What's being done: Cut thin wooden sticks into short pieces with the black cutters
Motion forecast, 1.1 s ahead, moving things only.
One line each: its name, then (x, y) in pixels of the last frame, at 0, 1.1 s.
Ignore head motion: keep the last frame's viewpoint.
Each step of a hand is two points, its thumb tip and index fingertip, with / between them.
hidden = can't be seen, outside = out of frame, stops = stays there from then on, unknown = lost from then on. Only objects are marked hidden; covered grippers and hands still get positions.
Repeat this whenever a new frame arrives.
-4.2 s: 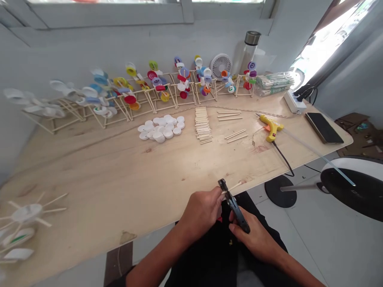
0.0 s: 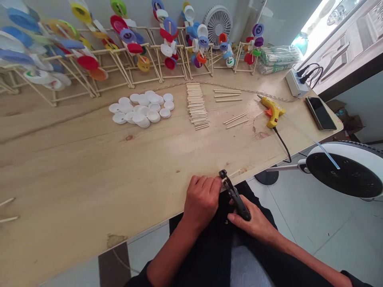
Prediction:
left hand: (218, 184)/(219, 186) (224, 188)/(223, 196)
right hand: (229, 217)/(231, 210) (239, 218)/(236, 214)

